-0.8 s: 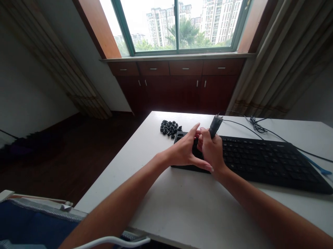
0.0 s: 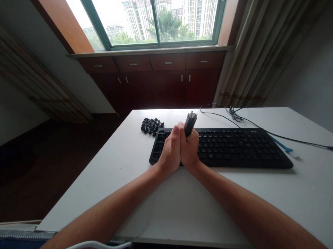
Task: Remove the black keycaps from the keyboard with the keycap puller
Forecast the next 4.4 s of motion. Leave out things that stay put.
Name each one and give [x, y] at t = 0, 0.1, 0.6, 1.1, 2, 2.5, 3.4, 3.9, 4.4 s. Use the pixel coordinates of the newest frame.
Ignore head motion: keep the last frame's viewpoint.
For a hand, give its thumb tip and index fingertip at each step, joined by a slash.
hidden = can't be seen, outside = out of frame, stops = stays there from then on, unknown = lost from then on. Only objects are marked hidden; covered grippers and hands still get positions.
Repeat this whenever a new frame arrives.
black keycap puller: [188, 129] [189, 128] [190, 129] [188, 123] [183, 128] [201, 121] [206, 115] [219, 116] [216, 122]
small black keycap: hidden hidden hidden hidden hidden [179, 133] [153, 124] hidden hidden
left hand: [177, 126]/[192, 128] [177, 125]/[192, 128] [175, 125]/[192, 129] [172, 123]/[191, 128] [167, 124]/[187, 125] [176, 126]/[187, 134] [154, 124]/[155, 123] [172, 130]/[173, 126] [190, 146]/[189, 136]
right hand: [180, 124]/[180, 136] [180, 123]/[180, 136] [181, 123]/[181, 136] [178, 118]/[180, 131] [173, 124]/[175, 137] [190, 115]/[192, 129] [194, 109]/[200, 122] [215, 109]/[213, 112] [206, 117]/[210, 129]

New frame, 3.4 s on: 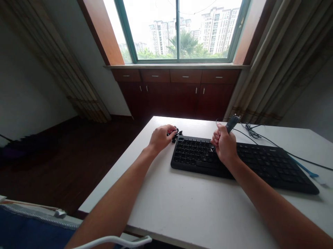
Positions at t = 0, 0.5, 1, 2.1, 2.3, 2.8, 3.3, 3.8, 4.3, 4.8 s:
black keycap puller: [228, 129] [241, 131] [239, 136] [231, 138] [235, 139] [224, 141] [227, 139] [231, 141] [234, 143] [242, 145]
left hand: [176, 131]/[177, 130] [195, 138]/[194, 135] [211, 155]/[209, 146] [218, 172]/[215, 166] [218, 172]/[215, 166] [218, 171]/[215, 166] [217, 168]/[215, 163] [218, 170]/[215, 164] [218, 169]/[215, 164] [219, 171]/[215, 164]
right hand: [217, 123]/[222, 134] [238, 124]/[234, 126] [230, 130]/[233, 141] [220, 134]/[230, 145] [223, 134]/[230, 146] [214, 137]/[217, 145] [216, 136]/[220, 146] [216, 138]/[227, 153] [219, 138]/[229, 153] [224, 140]/[234, 155]

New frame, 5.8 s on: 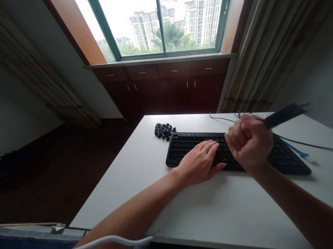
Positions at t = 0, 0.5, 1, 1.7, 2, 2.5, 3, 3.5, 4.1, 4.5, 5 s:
black keycap puller: [271, 122] [231, 133] [233, 140] [218, 150] [222, 151] [231, 130] [228, 131] [221, 134] [210, 135] [204, 136] [204, 136]
left hand: [226, 166]/[221, 145] [223, 168]/[219, 151] [222, 175]/[223, 152] [233, 174]/[220, 152] [230, 177]/[220, 154] [216, 166]/[213, 153] [216, 162]/[214, 156] [205, 164]/[214, 156] [214, 168]/[206, 145] [206, 163]/[203, 147] [221, 175]/[212, 142]
right hand: [235, 118]/[246, 138] [216, 130]/[226, 145] [219, 133]/[223, 150] [205, 144]/[208, 154] [207, 147]/[211, 157] [221, 125]/[224, 142] [218, 127]/[220, 129] [210, 130]/[215, 140] [200, 140]/[201, 143] [202, 144]/[203, 148] [199, 143]/[198, 146]

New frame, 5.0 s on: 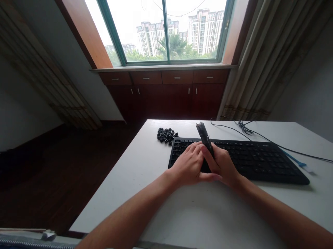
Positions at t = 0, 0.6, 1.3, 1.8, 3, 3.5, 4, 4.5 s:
black keycap puller: [207, 142] [205, 142] [204, 150] [199, 145] [209, 140] [222, 133] stops
long black keycap: hidden hidden hidden hidden [192, 149] [167, 126] [153, 126] [157, 131]
left hand: [224, 182]/[214, 148] [204, 169]/[207, 162] [203, 168]/[206, 163] [208, 174]/[211, 157] [196, 154]/[196, 155] [163, 127]/[163, 126] [150, 127]/[149, 128] [155, 132]/[154, 132]
right hand: [202, 149]/[201, 152] [204, 149]/[207, 157] [202, 159]/[206, 163] [196, 151]/[195, 151] [204, 146]/[208, 154] [216, 137]/[213, 145] stops

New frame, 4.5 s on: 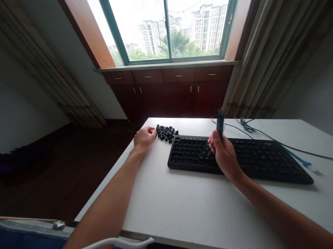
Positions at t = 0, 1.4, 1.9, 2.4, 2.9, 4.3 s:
left hand: [155, 131]/[155, 130] [205, 149]/[205, 148] [202, 159]/[199, 154] [201, 159]/[202, 156] [198, 158]/[201, 156] [199, 159]/[206, 158]
right hand: [215, 133]/[210, 144] [214, 133]/[214, 134] [218, 113]/[213, 128] [210, 123]/[212, 139] [214, 121]/[218, 136] [215, 122]/[219, 134]

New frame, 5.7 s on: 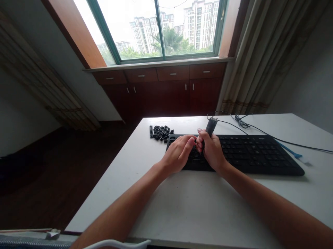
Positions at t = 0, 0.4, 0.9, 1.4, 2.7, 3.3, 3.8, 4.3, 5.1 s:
black keycap puller: [208, 133] [205, 136] [208, 133] [208, 133] [208, 137] [225, 129] [220, 131] [218, 129] [216, 129]
small black keycap: hidden hidden hidden hidden hidden hidden [186, 144] [159, 130] hidden
left hand: [193, 140]/[200, 141] [209, 154]/[202, 134] [216, 158]/[202, 132] [219, 179]/[200, 133] [210, 154]/[202, 136] [201, 171]/[204, 151] [188, 147]/[188, 143] [160, 130]/[159, 128] [198, 152]/[201, 147]
right hand: [199, 129]/[203, 142] [192, 136]/[198, 146] [195, 132]/[203, 146] [197, 131]/[201, 146] [196, 134]/[201, 149] [212, 124]/[218, 138] [206, 126]/[213, 138] [203, 128]/[211, 139] [207, 122]/[210, 134]

